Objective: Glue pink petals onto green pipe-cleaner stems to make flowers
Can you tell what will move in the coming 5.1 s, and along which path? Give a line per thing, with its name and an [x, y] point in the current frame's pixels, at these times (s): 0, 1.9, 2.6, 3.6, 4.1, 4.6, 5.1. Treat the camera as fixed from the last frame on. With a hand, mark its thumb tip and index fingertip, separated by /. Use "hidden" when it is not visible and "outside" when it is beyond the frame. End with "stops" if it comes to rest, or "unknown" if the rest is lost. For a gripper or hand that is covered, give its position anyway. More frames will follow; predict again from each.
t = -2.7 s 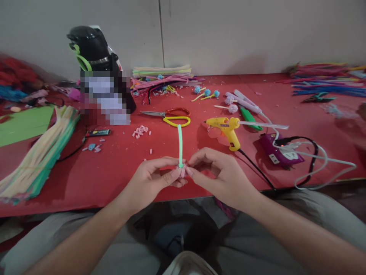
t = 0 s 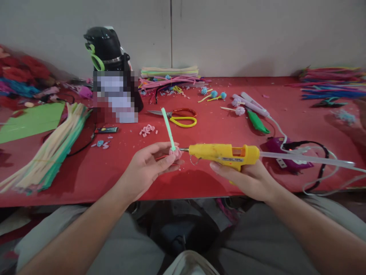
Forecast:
pink flower with green pipe-cleaner stem: [173, 144] [126, 125] [128, 125] [183, 166] [184, 164] [185, 165] [184, 160]
yellow hot glue gun: [230, 157] [229, 126] stops
small pink petal: hidden hidden [155, 131] [190, 157] [194, 159] stops
left hand: [176, 156]/[178, 148] [132, 133]/[134, 131] [132, 136]/[136, 132] [189, 179]/[189, 176] [190, 178]/[192, 171] [192, 180]/[193, 179] [192, 172]/[192, 173]

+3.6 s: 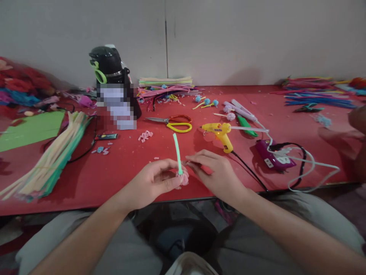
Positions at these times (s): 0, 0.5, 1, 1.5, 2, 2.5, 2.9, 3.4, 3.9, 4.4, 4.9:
pink flower with green pipe-cleaner stem: [180, 168] [181, 166] [182, 167] [181, 163] [181, 163] [181, 162] [183, 163] [186, 163] [184, 160] [185, 163] [182, 164]
small pink petal: [186, 160] [190, 162] [188, 164] [187, 163] [188, 166] [185, 169] [187, 170] hidden hidden hidden hidden
left hand: [186, 179]/[186, 177] [186, 179]/[188, 173] [188, 180]/[189, 179] [188, 173]/[189, 174] [190, 175]/[187, 174] [189, 174]/[185, 174] [188, 173]/[188, 167] [189, 175]/[190, 172] [185, 169]/[189, 167] [187, 172]/[189, 170] [186, 172]/[188, 171]
right hand: [192, 164]/[184, 163] [195, 163]/[192, 168] [194, 163]/[195, 170] [194, 162]/[195, 168] [195, 168]/[193, 173] [194, 174]/[189, 179] [190, 168]/[193, 169] [186, 175]/[192, 173] [192, 168]/[194, 171] [190, 172]/[189, 175] [190, 171]/[189, 175]

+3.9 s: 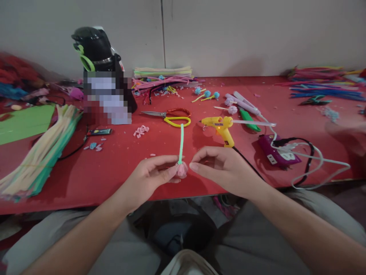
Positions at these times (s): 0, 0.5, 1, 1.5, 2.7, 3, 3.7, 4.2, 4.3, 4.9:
pink flower with green pipe-cleaner stem: [180, 158] [181, 161] [178, 162] [179, 160] [167, 147] [167, 147] [166, 145] [125, 121] [112, 115] [117, 120]
yellow hot glue gun: [221, 125] [221, 125] [221, 125] [221, 125] [218, 157] [218, 157] [217, 158] [228, 131] [232, 125] [227, 124]
left hand: [181, 168]/[186, 165] [183, 171]/[185, 168] [182, 171]/[184, 170] [178, 169]/[186, 165] [167, 158]/[171, 150] [167, 157]/[171, 150] [167, 155]/[170, 147] [131, 135]/[130, 126] [120, 129]/[120, 123] [121, 131]/[124, 127]
right hand: [189, 167]/[191, 170] [187, 171]/[186, 174] [187, 170]/[185, 174] [228, 134]/[239, 136] [201, 168]/[185, 153] [201, 169]/[186, 153] [202, 170]/[186, 157] [216, 139]/[215, 136] [219, 133]/[224, 133] [201, 160]/[204, 161]

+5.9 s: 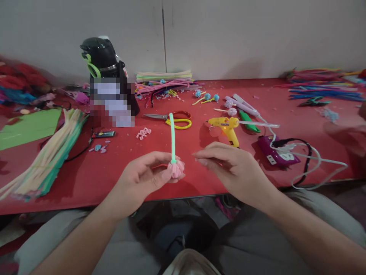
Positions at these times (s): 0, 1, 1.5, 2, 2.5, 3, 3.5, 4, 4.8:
pink flower with green pipe-cleaner stem: [173, 157] [178, 158] [179, 159] [180, 159] [185, 164] [186, 165] [184, 163] [184, 162] [187, 165]
small pink petal: [196, 158] [198, 162] [197, 168] [193, 165] [193, 165] [192, 166] [190, 169] [190, 170] hidden
left hand: [172, 170]/[178, 161] [180, 170]/[185, 165] [180, 172]/[184, 168] [181, 172]/[185, 168] [187, 177]/[186, 172] [188, 177]/[187, 172] [187, 174]/[186, 170] stops
right hand: [202, 159]/[192, 160] [200, 164]/[194, 162] [198, 168]/[198, 171] [198, 167]/[193, 170] [200, 166]/[196, 171] [200, 170]/[193, 177] [197, 176]/[192, 183] [192, 173]/[187, 174] [188, 180]/[189, 171]

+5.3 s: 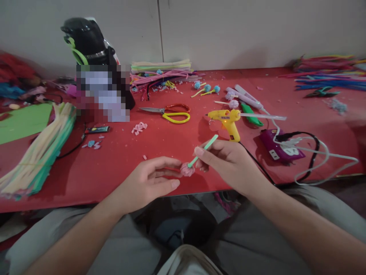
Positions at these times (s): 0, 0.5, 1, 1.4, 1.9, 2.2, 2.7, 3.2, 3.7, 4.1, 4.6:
pink flower with green pipe-cleaner stem: [194, 160] [192, 158] [188, 157] [186, 156] [183, 157] [182, 154] [183, 156] [184, 158] [183, 157] [182, 157] [176, 154]
left hand: [182, 180]/[182, 166] [175, 158]/[179, 169] [187, 171]/[189, 165] [182, 170]/[185, 163] [183, 170]/[187, 163] [180, 166]/[184, 160] [183, 169]/[185, 164] [181, 173]/[181, 162] [179, 170]/[180, 162] [179, 169]/[180, 161] [182, 175]/[178, 159]
right hand: [192, 151]/[197, 163] [189, 146]/[197, 161] [187, 157]/[189, 155] [184, 169]/[185, 162] [185, 168]/[186, 161] [190, 162]/[189, 160] [182, 174]/[188, 167] [184, 170]/[186, 168] [182, 170]/[185, 169] [187, 169]/[187, 167] [208, 148]/[222, 165]

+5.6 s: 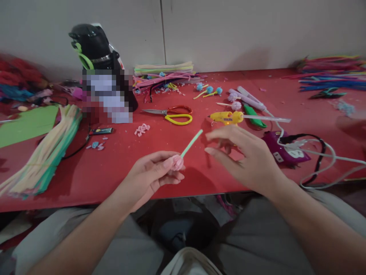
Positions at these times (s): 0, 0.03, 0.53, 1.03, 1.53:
pink flower with green pipe-cleaner stem: [184, 154] [185, 155] [192, 162] [198, 156] [198, 155]
left hand: [177, 160]/[180, 159] [178, 161]/[181, 160] [177, 168]/[177, 170] [205, 257]/[203, 258] [154, 179]/[172, 161]
right hand: [209, 148]/[209, 151] [207, 151]/[203, 146] [195, 163]/[188, 169] [203, 157]/[188, 156] [204, 156]/[190, 153]

